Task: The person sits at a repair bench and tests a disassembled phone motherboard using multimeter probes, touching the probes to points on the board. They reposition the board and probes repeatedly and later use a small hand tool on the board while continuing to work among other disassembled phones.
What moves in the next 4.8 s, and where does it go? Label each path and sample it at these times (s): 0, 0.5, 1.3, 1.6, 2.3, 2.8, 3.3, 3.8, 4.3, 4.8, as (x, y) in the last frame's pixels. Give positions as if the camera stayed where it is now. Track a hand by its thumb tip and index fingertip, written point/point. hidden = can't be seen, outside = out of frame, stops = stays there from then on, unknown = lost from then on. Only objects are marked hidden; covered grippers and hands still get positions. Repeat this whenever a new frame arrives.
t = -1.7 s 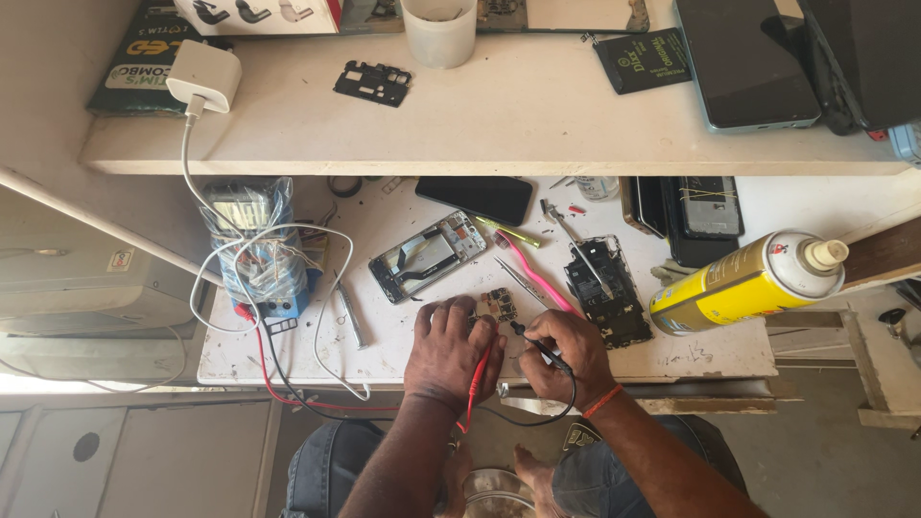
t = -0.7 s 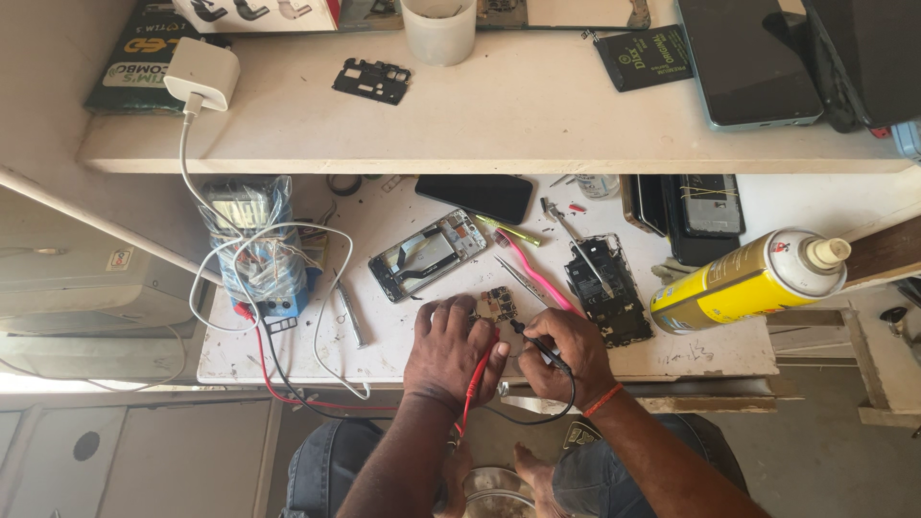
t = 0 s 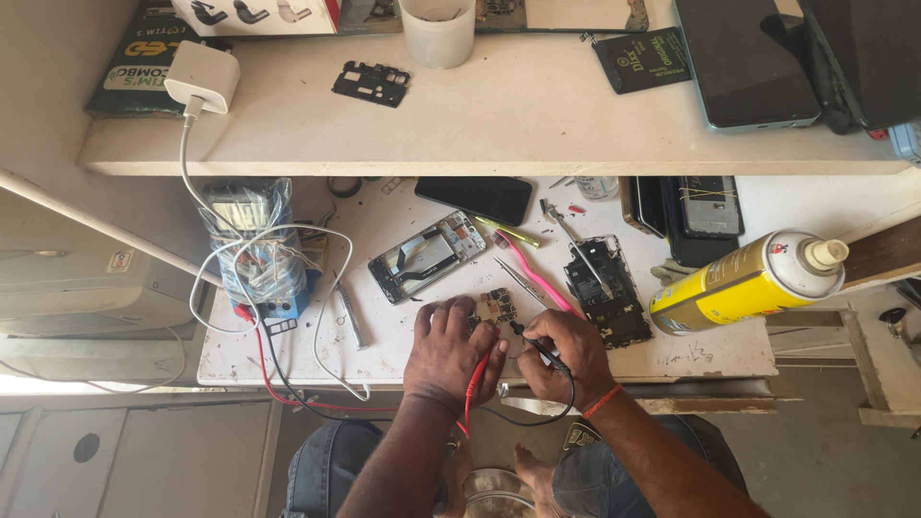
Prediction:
black multimeter probe: (547, 354) (547, 353) (551, 356) (549, 357) (532, 313) (506, 281) (517, 279) (534, 282) (531, 278) (540, 286)
right hand: (529, 350)/(532, 336) (528, 348)/(531, 334) (534, 351)/(537, 337) (532, 352)/(535, 336) (524, 322)/(514, 298) (497, 310)/(485, 285) (508, 309)/(506, 291) (520, 312)/(512, 283) (521, 310)/(519, 290) (525, 309)/(518, 293)

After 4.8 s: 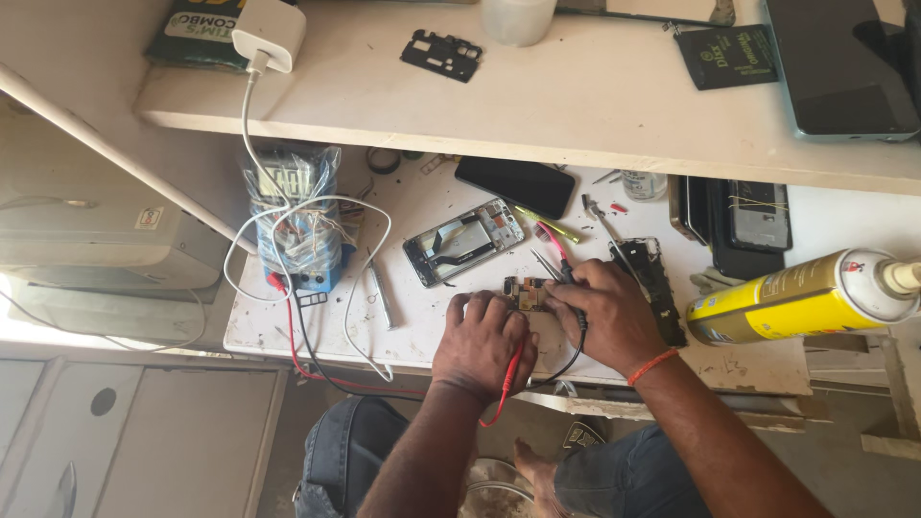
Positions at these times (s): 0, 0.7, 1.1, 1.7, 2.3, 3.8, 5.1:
black multimeter probe: (570, 283) (563, 288) (563, 298) (565, 314) hidden (518, 270) (557, 356)
left hand: (532, 339)/(519, 323) (530, 340)/(518, 323) (524, 350)/(511, 320) (530, 342)/(516, 322) (525, 347)/(513, 323) (525, 351)/(520, 315) (525, 346)/(525, 301)
right hand: (552, 306)/(547, 288) (556, 314)/(552, 301) (543, 337)/(551, 328) (565, 351)/(556, 323) (543, 347)/(538, 328) (535, 297)/(522, 293) (541, 348)/(542, 327)

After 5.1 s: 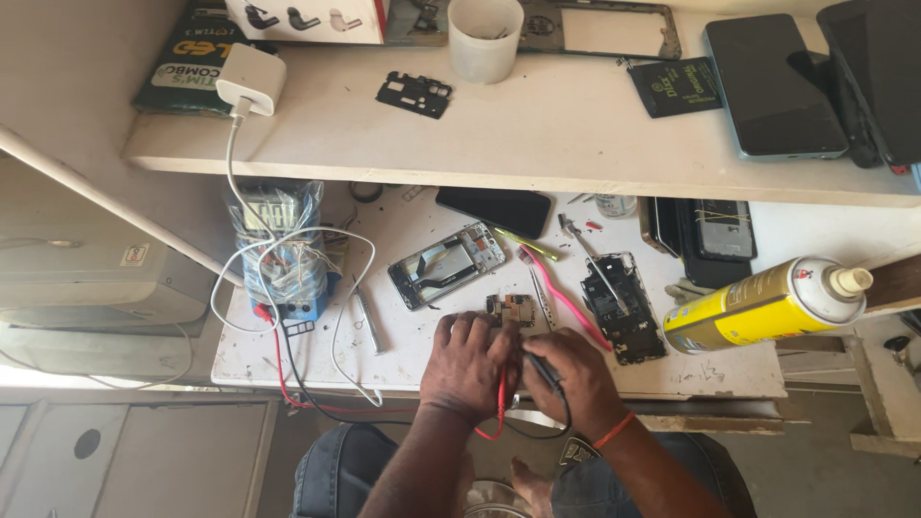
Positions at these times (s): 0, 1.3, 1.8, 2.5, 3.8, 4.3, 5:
metal scalpel tool: (594, 266) (582, 282) (584, 283) (553, 290) (562, 359) (563, 367) (554, 379)
left hand: (513, 363)/(510, 318) (514, 369)/(505, 351) (507, 370)/(514, 328) (510, 369)/(515, 327) (512, 371)/(515, 327) (513, 370)/(517, 325) (512, 371)/(513, 319)
right hand: (528, 364)/(527, 343) (569, 295)/(564, 286) (545, 301)/(549, 300) (530, 302)/(543, 307) (532, 337)/(545, 346) (532, 335)/(540, 338) (529, 337)/(536, 340)

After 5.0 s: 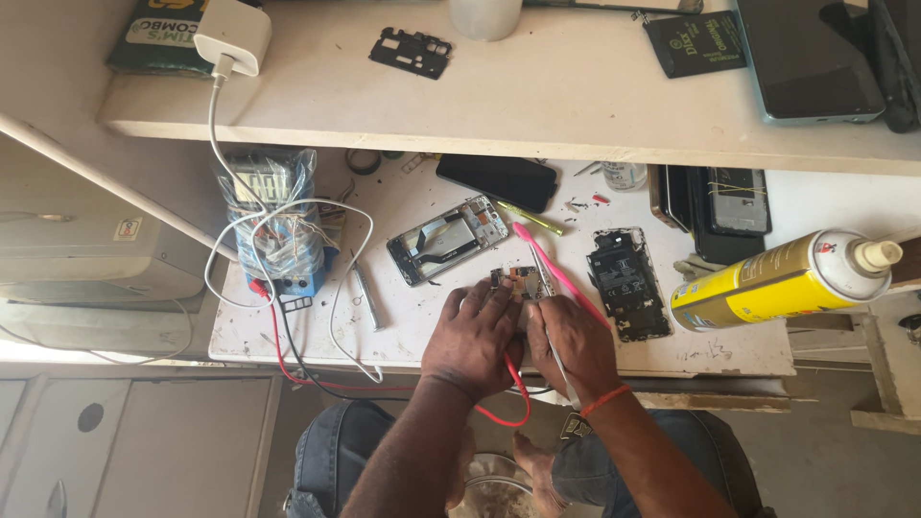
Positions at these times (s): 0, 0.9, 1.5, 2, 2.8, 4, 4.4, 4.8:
metal scalpel tool: (557, 357) (555, 349) (560, 352) (549, 338) (602, 350) (553, 275) (600, 290) (565, 292)
left hand: (514, 349)/(516, 296) (516, 345)/(517, 296) (516, 349)/(518, 295) (515, 345)/(516, 300) (519, 349)/(521, 314) (521, 350)/(526, 301) stops
right hand: (532, 315)/(540, 318) (532, 313)/(543, 318) (534, 310)/(541, 313) (526, 305)/(535, 303) (555, 318)/(556, 303) (542, 291)/(537, 289) (558, 293)/(553, 288) (546, 299)/(538, 295)

